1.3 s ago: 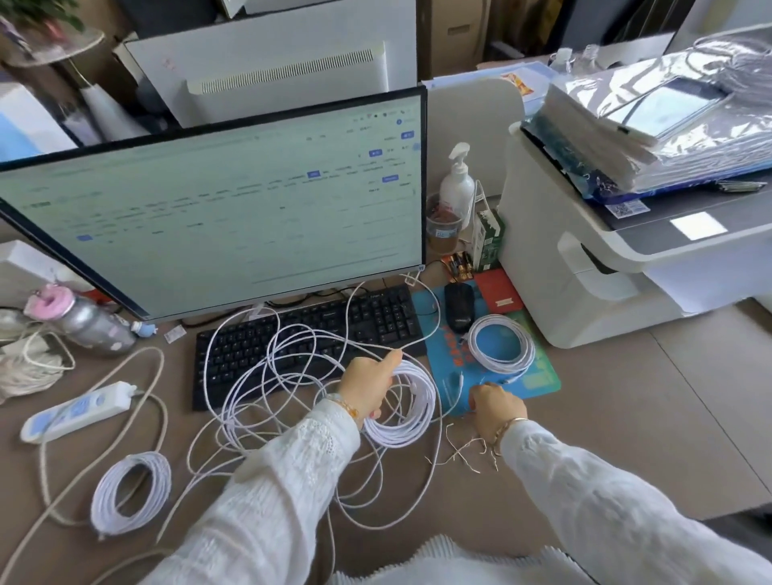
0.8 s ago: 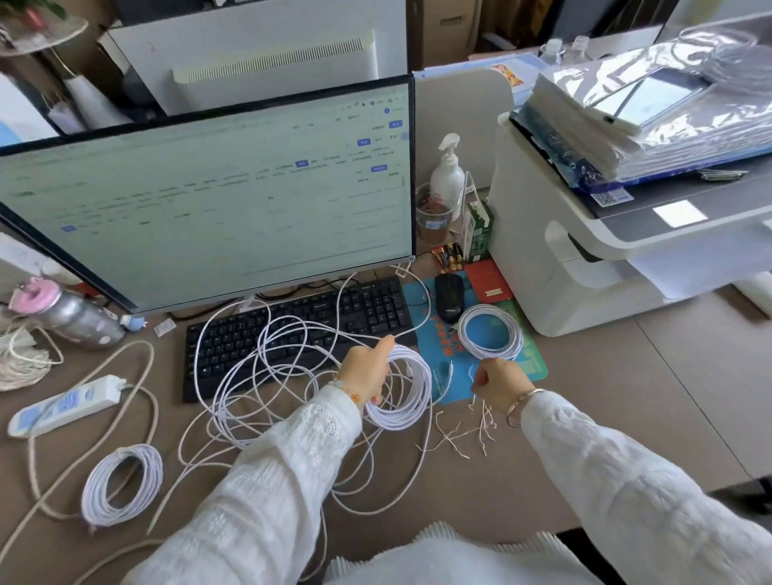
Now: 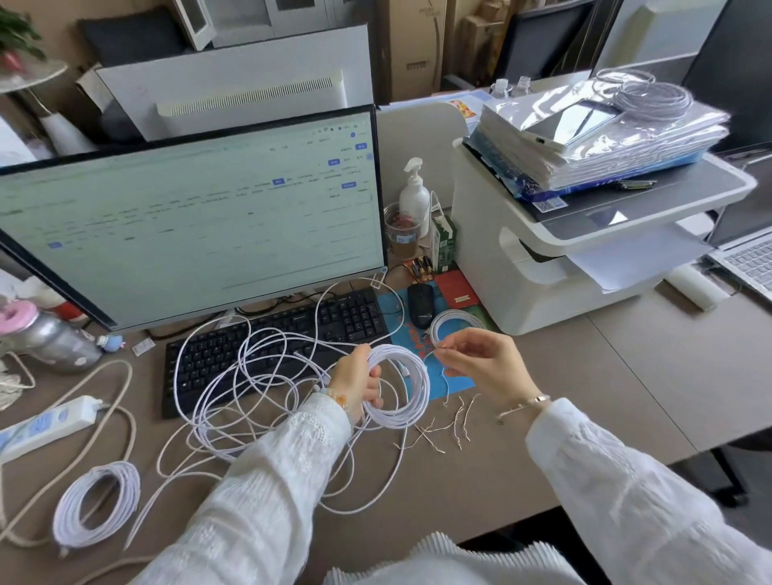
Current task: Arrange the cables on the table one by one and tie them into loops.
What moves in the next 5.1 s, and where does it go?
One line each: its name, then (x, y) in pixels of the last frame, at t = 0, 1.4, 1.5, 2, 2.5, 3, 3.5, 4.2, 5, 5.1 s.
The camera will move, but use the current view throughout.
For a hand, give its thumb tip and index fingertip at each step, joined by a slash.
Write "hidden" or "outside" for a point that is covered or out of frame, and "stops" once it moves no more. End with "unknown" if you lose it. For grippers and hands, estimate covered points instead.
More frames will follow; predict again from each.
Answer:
coiled white cable: (396, 386) (422, 407) (421, 407) (420, 431) (421, 470) (408, 505) (418, 466) (427, 390) (416, 424) (401, 424)
white twist tie: (432, 352) (427, 353) (426, 353) (430, 363) (432, 380) (434, 398) (439, 402) (448, 354) (426, 364) (407, 360)
left hand: (370, 352)/(375, 370) (440, 375)/(438, 378) (443, 379)/(438, 377) (445, 384)/(442, 397) (444, 405)/(429, 424) (450, 438)/(422, 444) (456, 432)/(446, 442) (453, 363)/(430, 379) (423, 403)/(429, 334) (403, 406)/(414, 340)
right hand: (437, 354)/(438, 353) (432, 355)/(428, 354) (432, 357)/(428, 355) (449, 371)/(447, 363) (453, 385)/(449, 392) (452, 412)/(445, 414) (446, 388)/(447, 397) (452, 349)/(446, 342) (415, 365)/(419, 377) (395, 361)/(396, 371)

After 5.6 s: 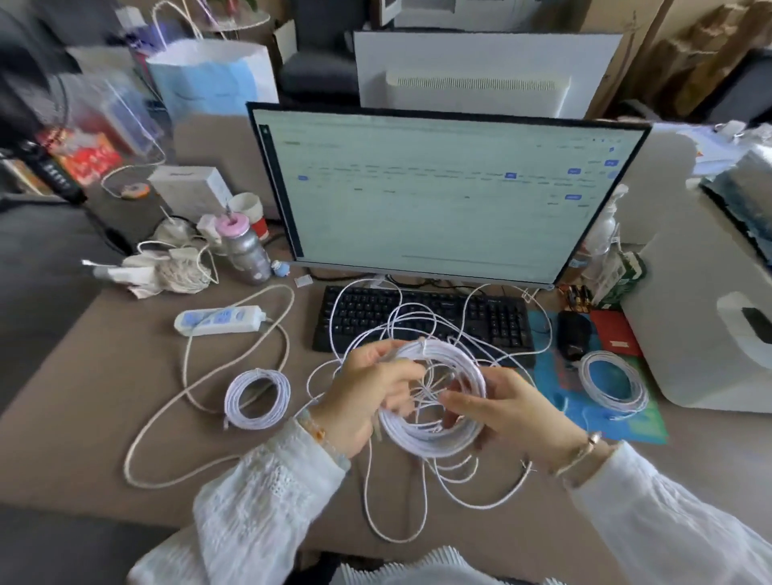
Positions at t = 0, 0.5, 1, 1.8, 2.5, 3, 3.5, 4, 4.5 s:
coiled white cable: (432, 397) (227, 421) (214, 432) (213, 425) stops
long loose white cable: (416, 374) (416, 374) (416, 374) (403, 387) (428, 389) (450, 381) (432, 379) (421, 369) (411, 367)
white twist tie: (425, 347) (237, 389) (235, 404) hidden hidden hidden hidden hidden hidden
left hand: (423, 377)/(418, 365) (211, 440)/(221, 413) (202, 429)/(210, 407) (327, 390)/(337, 383) (433, 404)/(447, 403) (484, 366)/(480, 379) (436, 294)/(435, 311) (431, 270)/(437, 283) (391, 247)/(393, 278)
right hand: (439, 395)/(442, 400) (246, 445)/(252, 424) (295, 439)/(281, 426) (403, 459)/(397, 451) (497, 440)/(490, 426) (504, 358)/(498, 363) (506, 320)/(507, 321) (499, 293)/(492, 292) (491, 304)/(493, 303)

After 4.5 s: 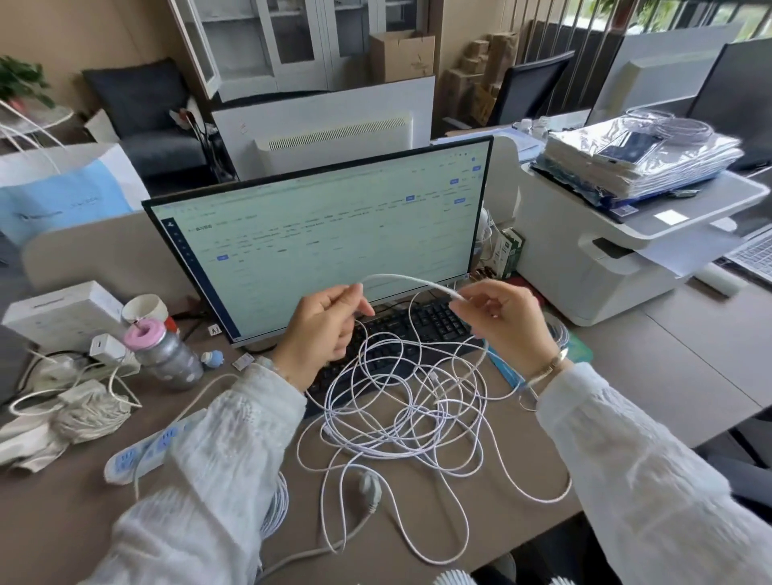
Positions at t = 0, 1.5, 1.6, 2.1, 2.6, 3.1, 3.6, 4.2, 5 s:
long loose white cable: (408, 386) (366, 399) (369, 397) (366, 395) (364, 395) (354, 388) (352, 386) (349, 397) (353, 402)
left hand: (357, 286)/(369, 312) (314, 343)/(323, 358) (319, 347)/(344, 362) (327, 343)/(330, 357) (321, 340)/(317, 360) (300, 326)/(296, 345) (232, 301)/(231, 317) (312, 339)/(312, 364) (324, 344)/(331, 367)
right hand: (455, 301)/(455, 300) (362, 329)/(364, 340) (365, 332)/(362, 336) (356, 335)/(354, 338) (354, 340)/(341, 332) (346, 358)/(341, 345) (384, 415)/(382, 422) (335, 354)/(334, 350) (328, 351)/(340, 330)

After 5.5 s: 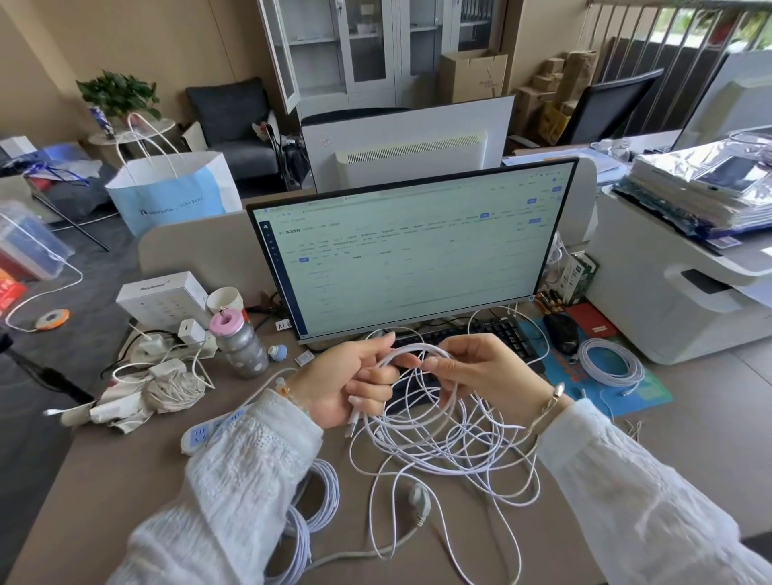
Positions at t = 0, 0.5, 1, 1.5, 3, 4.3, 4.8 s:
long loose white cable: (425, 408) (423, 401) (427, 409) (428, 412) (416, 384) (436, 408) (451, 420)
left hand: (398, 337)/(414, 366) (387, 332)/(392, 348) (411, 354)/(410, 373) (401, 341)/(402, 356) (295, 274)/(294, 295) (415, 340)/(400, 350) (433, 352)/(424, 359)
right hand: (424, 364)/(431, 373) (442, 342)/(431, 356) (435, 344)/(438, 353) (435, 367)/(431, 372) (464, 379)/(456, 394) (432, 323)/(425, 328) (413, 353)/(410, 349)

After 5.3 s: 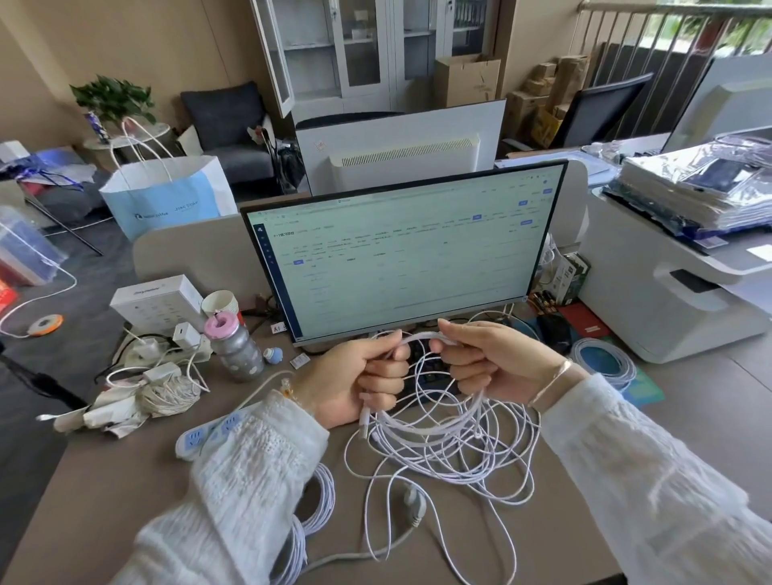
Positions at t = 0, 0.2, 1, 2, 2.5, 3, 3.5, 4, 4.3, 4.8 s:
long loose white cable: (434, 410) (431, 405) (408, 379) (419, 410) (423, 407) (425, 402) (429, 397) (413, 372) (407, 373) (401, 385)
left hand: (405, 334)/(399, 355) (402, 320)/(399, 345) (283, 267)/(285, 286) (397, 314)/(399, 337) (409, 332)/(396, 352) (404, 309)/(396, 334) (398, 318)/(388, 341) (312, 273)/(309, 291) (265, 266)/(280, 283) (354, 289)/(360, 314)
right hand: (437, 323)/(435, 350) (435, 311)/(432, 334) (458, 400)/(459, 411) (398, 328)/(403, 333) (408, 324)/(429, 349) (415, 327)/(420, 347) (436, 330)/(419, 339) (445, 395)/(444, 390) (448, 396)/(449, 392) (395, 342)/(397, 350)

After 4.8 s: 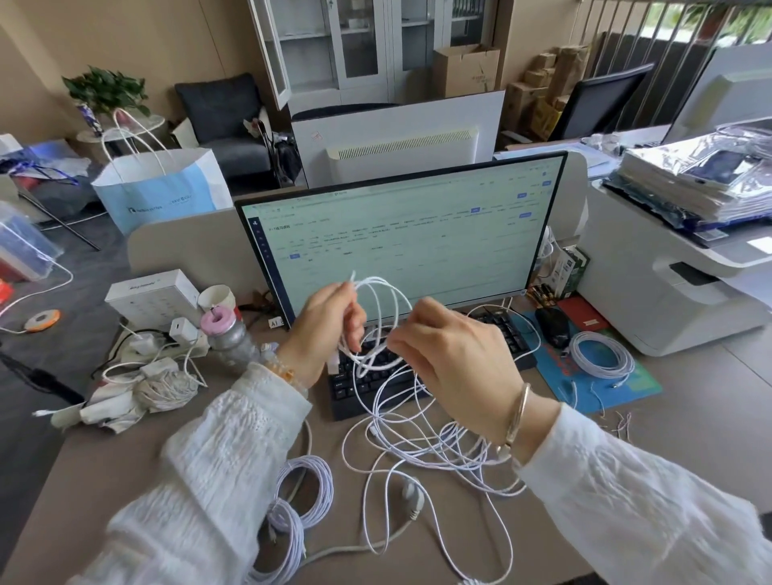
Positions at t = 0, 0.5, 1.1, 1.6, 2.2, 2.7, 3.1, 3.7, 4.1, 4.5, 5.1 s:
long loose white cable: (398, 380) (424, 398) (431, 390) (427, 384) (429, 431) (424, 394) (428, 394) (443, 384) (421, 373) (363, 348) (385, 386)
left hand: (351, 283)/(356, 309) (404, 318)/(396, 333) (400, 315)/(395, 338) (390, 307)/(384, 329) (401, 371)/(408, 397) (394, 316)/(386, 342) (383, 324)/(379, 356) (407, 318)/(399, 343) (374, 281)/(371, 305) (279, 262)/(268, 273) (310, 319)/(305, 335)
right hand: (391, 337)/(394, 345) (403, 323)/(414, 301) (442, 305)/(450, 336) (468, 314)/(463, 347) (443, 360)/(467, 383) (488, 316)/(449, 357) (462, 311)/(463, 353) (480, 312)/(476, 344) (471, 340)/(439, 372) (389, 413)/(392, 418) (441, 313)/(426, 325)

